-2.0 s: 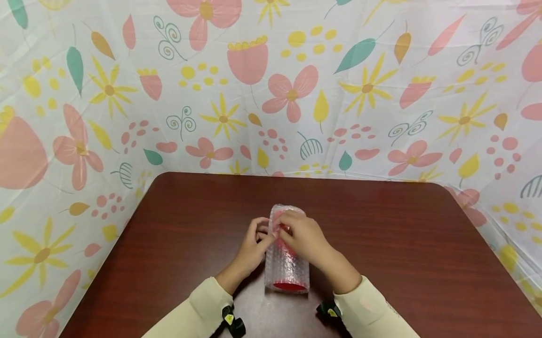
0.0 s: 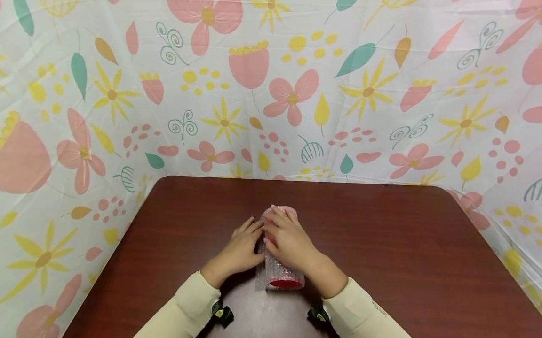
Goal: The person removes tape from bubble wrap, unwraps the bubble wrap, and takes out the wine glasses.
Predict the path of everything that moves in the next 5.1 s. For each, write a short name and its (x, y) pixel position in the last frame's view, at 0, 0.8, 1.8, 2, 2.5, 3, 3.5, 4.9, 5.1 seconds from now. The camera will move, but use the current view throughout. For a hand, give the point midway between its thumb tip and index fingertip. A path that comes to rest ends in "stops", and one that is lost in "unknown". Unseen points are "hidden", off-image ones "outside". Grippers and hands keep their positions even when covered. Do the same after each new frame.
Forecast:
red plastic wine glass: (284, 249) (285, 247) (286, 247) (287, 247) (289, 247) (290, 247) (292, 247) (297, 246) (297, 246)
right hand: (273, 234) (271, 232) (274, 230) (275, 229) (277, 229) (279, 229) (282, 229) (287, 228) (288, 228)

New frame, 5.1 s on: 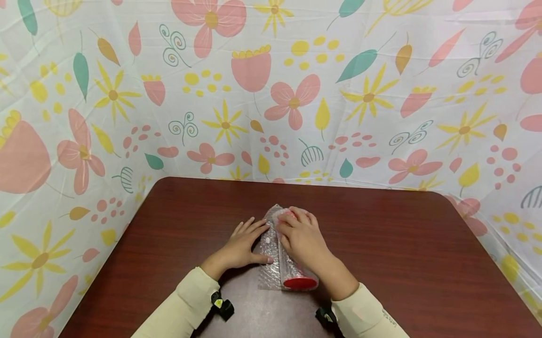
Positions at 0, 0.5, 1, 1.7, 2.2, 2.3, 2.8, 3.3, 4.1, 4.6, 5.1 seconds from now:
red plastic wine glass: (296, 250) (298, 249) (300, 250) (303, 250) stops
right hand: (288, 232) (289, 231) (291, 233) (293, 233) (295, 234) (296, 234) (298, 234) (299, 236) stops

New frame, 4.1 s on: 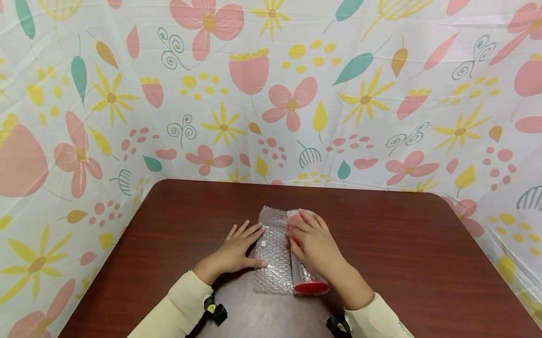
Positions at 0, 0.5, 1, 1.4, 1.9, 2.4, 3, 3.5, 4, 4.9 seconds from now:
clear bubble wrap sheet: (281, 253) (280, 254) (277, 255) (276, 256) (274, 258) (273, 258) stops

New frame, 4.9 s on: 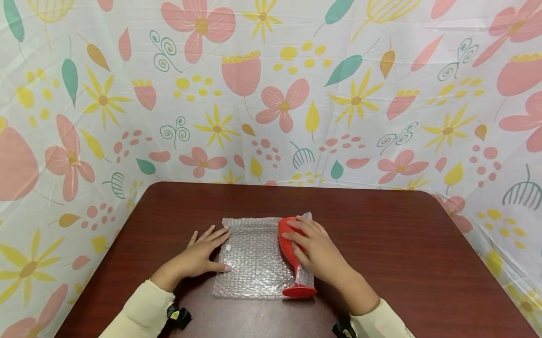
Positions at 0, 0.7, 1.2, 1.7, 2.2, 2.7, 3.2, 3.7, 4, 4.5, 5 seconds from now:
clear bubble wrap sheet: (263, 257) (261, 257) (258, 257) (254, 256) (252, 257) (250, 256) hidden hidden hidden (246, 254) (246, 250)
red plastic wine glass: (295, 253) (294, 254) (295, 254) (295, 254) (295, 254) (297, 254) (299, 253) (299, 255) (301, 255) (308, 248) (331, 236)
right hand: (297, 242) (295, 243) (297, 244) (298, 242) (299, 245) (303, 247) (310, 248) (312, 250) (315, 250) (326, 249) (342, 244)

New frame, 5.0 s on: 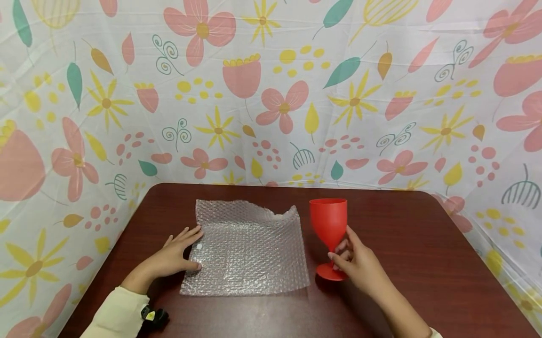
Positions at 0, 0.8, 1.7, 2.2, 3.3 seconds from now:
red plastic wine glass: (330, 236) (335, 218) (333, 214) stops
left hand: (211, 248) (230, 241) (260, 258) stops
right hand: (341, 243) (339, 231) (337, 223) (337, 223) (341, 230)

